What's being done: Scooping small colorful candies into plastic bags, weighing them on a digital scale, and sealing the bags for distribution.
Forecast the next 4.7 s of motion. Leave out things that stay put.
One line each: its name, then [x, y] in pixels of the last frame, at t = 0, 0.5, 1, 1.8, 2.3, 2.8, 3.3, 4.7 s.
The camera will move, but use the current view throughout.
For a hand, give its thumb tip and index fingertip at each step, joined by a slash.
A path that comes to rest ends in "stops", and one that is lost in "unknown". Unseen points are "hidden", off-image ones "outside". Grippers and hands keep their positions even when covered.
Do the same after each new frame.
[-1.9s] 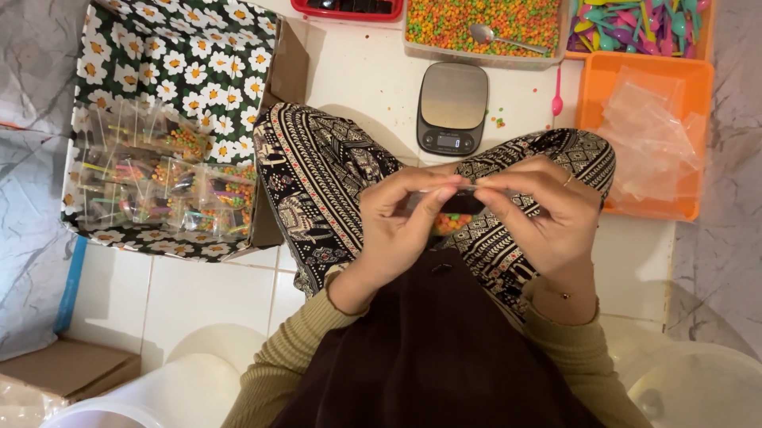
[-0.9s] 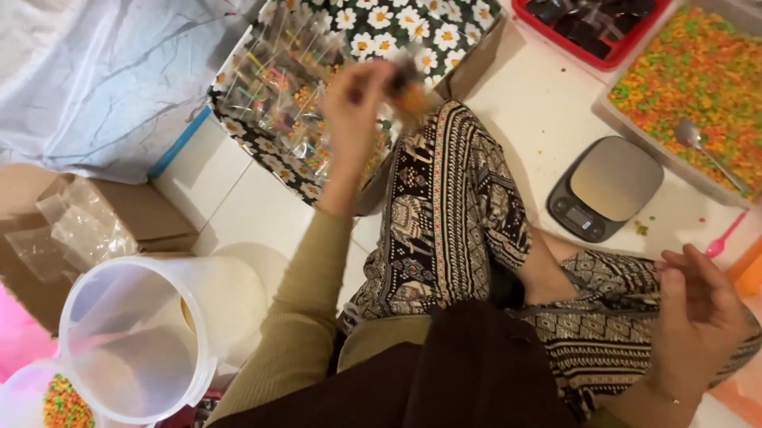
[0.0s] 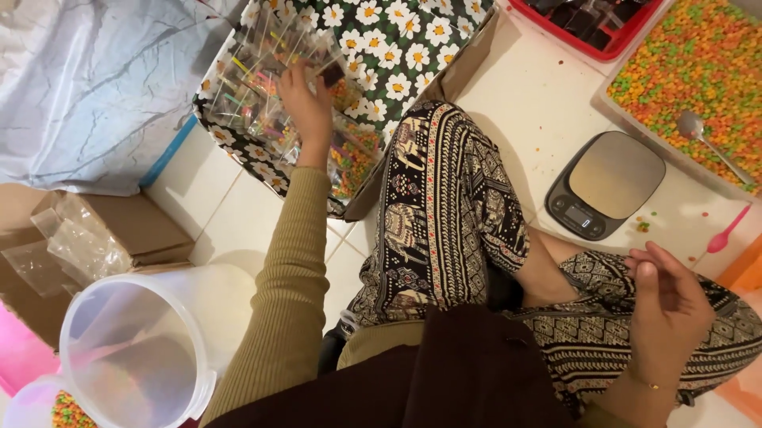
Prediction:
clear plastic zip bag: hidden hidden hidden outside outside [708, 278] [687, 284] [615, 245]
left hand: [318, 82]/[311, 62] [491, 122]/[495, 106] [557, 174]/[558, 166] [605, 213]/[615, 210] [632, 237]/[646, 234] [670, 292]/[688, 229] [666, 296]/[687, 271] [630, 265]/[618, 262]
right hand: [643, 266]/[652, 247] [669, 266]/[678, 251] outside [740, 268]/[740, 270] outside outside [706, 287]/[708, 272] [628, 272]/[631, 262]

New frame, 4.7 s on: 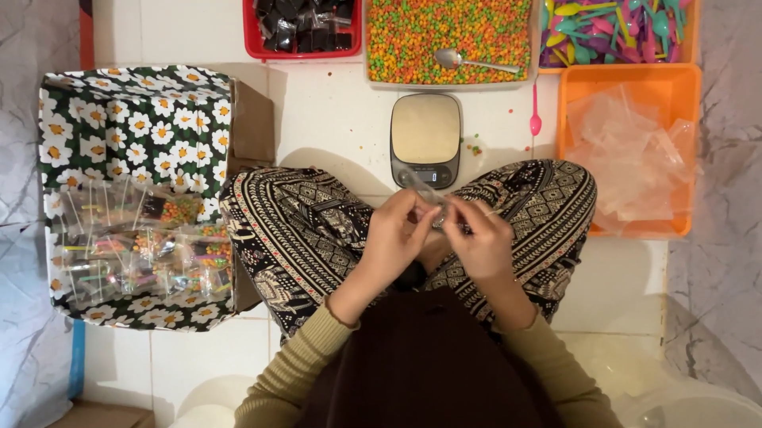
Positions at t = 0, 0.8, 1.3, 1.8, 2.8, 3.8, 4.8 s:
clear plastic zip bag: [426, 197] [434, 192] [458, 204] [491, 129] [483, 107] [447, 132] [378, 39]
small teal plastic spoon: hidden hidden hidden hidden [537, 82] [449, 133] [386, 35]
metal spoon: [470, 63] [470, 63] [470, 63] [470, 63] [470, 63] [470, 63] outside
left hand: [443, 208]/[433, 212] [428, 212]/[419, 215] [465, 233]/[481, 167] [501, 162]/[505, 100] [499, 136]/[490, 74] [463, 155]/[456, 102] [402, 59]/[374, 7]
right hand: [454, 209]/[449, 201] [446, 206]/[448, 203] [468, 209]/[473, 203] [566, 77]/[570, 73] [567, 67]/[590, 56] [454, 127]/[465, 103] outside

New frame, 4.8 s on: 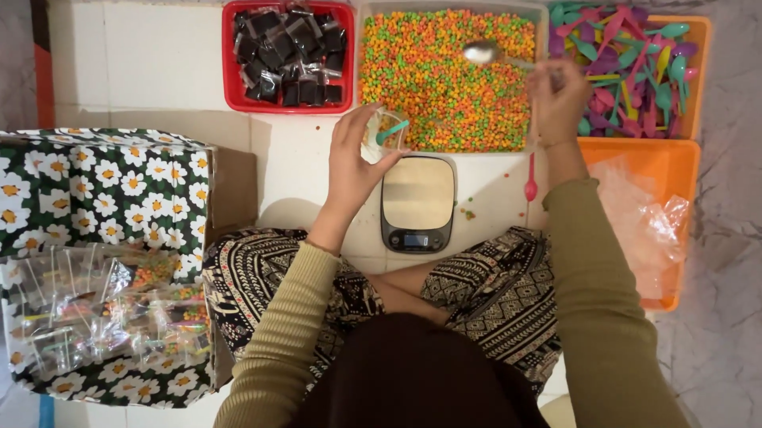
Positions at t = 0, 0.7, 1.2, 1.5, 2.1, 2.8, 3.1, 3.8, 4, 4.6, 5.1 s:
clear plastic zip bag: [382, 134] [383, 130] [391, 117] [392, 108] [375, 114] [414, 98] [407, 104] [396, 106] [401, 111] [407, 121] [411, 195]
small teal plastic spoon: [392, 131] [392, 125] [393, 111] [402, 101] [383, 106] [420, 91] [421, 97] [405, 98] [409, 105] [419, 112] [426, 183]
metal spoon: [505, 58] [456, 114] [461, 75] [452, 64] [431, 113] [453, 79] [510, 81] [466, 109] [484, 85] [503, 111] [486, 124]
left hand: [408, 153]/[379, 103] [396, 144]/[384, 110] [408, 134]/[379, 83] [411, 119]/[384, 86] [396, 133]/[365, 93] [425, 124]/[395, 79] [418, 113]/[403, 90] [416, 127]/[385, 90] [420, 134]/[390, 95] [432, 144]/[396, 101] [442, 211]/[400, 172]
right hand: [538, 69]/[537, 68] [491, 102]/[483, 108] [516, 44]/[502, 59] [490, 62]/[483, 56] [457, 95]/[449, 105] [472, 55]/[466, 69] [548, 76]/[538, 76] [514, 94]/[502, 104] [542, 59]/[522, 76] [559, 112]/[537, 117] [443, 218]/[457, 181]

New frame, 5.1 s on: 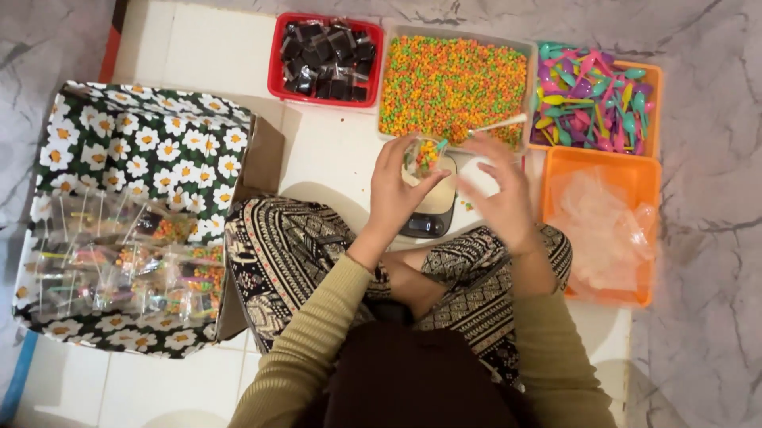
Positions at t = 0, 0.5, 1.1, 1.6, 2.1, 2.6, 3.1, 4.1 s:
clear plastic zip bag: [425, 157] [416, 191] [418, 190] [418, 145] [408, 113] [412, 108] [415, 102] [409, 108]
small teal plastic spoon: [438, 147] [430, 184] [423, 182] [424, 141] [418, 105] stops
metal spoon: [488, 127] [488, 127] [488, 127] [488, 127] [485, 136] [460, 119] [493, 69] [473, 128]
left hand: [450, 174]/[418, 136] [423, 213]/[398, 166] [443, 206]/[410, 152] [438, 159]/[414, 116] [428, 125]/[404, 85] [427, 121]/[405, 79] [426, 114]/[407, 77] [432, 121]/[401, 90]
right hand: [451, 176]/[466, 143] [429, 207]/[436, 207] [428, 201]/[428, 193] [503, 128]/[500, 122] [508, 134]/[514, 130] [482, 105]/[477, 116] [546, 49]/[536, 61] [502, 118]/[491, 128]

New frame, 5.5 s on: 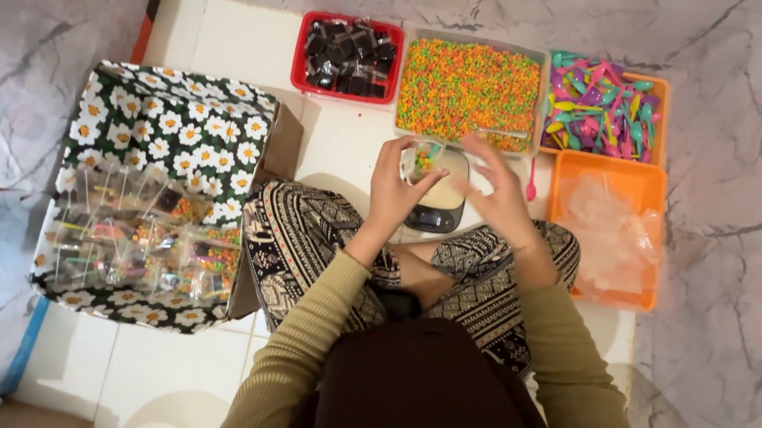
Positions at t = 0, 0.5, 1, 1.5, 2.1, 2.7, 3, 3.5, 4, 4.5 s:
clear plastic zip bag: [421, 162] [435, 210] [444, 181] [437, 174] [437, 174] [437, 174] [437, 174] [428, 164] [329, 158] [283, 203]
small teal plastic spoon: [431, 153] [452, 193] [461, 177] [455, 179] [455, 179] [455, 179] [455, 179] [448, 160] [334, 149] [284, 199]
left hand: [447, 174]/[415, 139] [416, 226]/[417, 205] [362, 223]/[352, 196] [347, 223]/[348, 202] [347, 228]/[348, 206] [348, 222]/[347, 202] [347, 221]/[348, 202] [384, 218]/[359, 176] [358, 159]/[317, 126] [314, 203]/[274, 166]
right hand: [452, 179]/[465, 139] [470, 215]/[471, 209] [481, 185]/[482, 183] [475, 186]/[481, 179] [592, 265]/[585, 251] [582, 256]/[583, 247] [487, 189]/[495, 182] [446, 167]/[450, 169] [354, 83]/[350, 73] [360, 77]/[366, 66]

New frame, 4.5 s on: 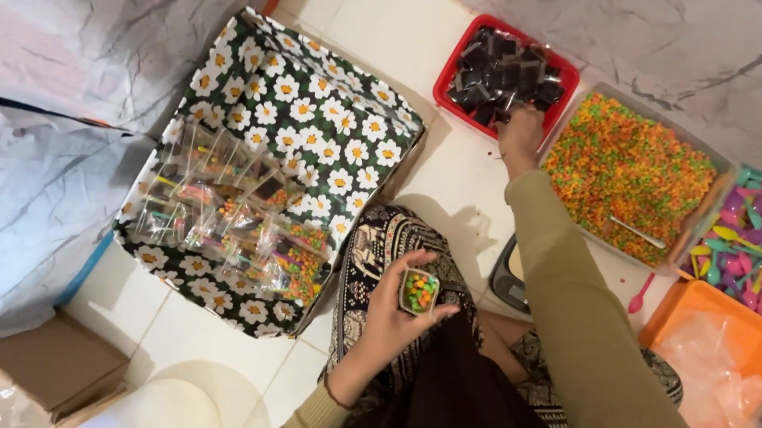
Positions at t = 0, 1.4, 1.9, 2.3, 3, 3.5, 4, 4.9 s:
clear plastic zip bag: [418, 291] outside outside outside outside outside outside outside
small teal plastic spoon: [419, 285] outside hidden hidden hidden hidden hidden hidden
small dark sachet: [510, 114] outside outside outside outside outside outside outside
left hand: [456, 311]/[425, 249] outside outside outside outside outside outside outside
right hand: [500, 125]/[512, 116] outside outside outside outside outside outside outside

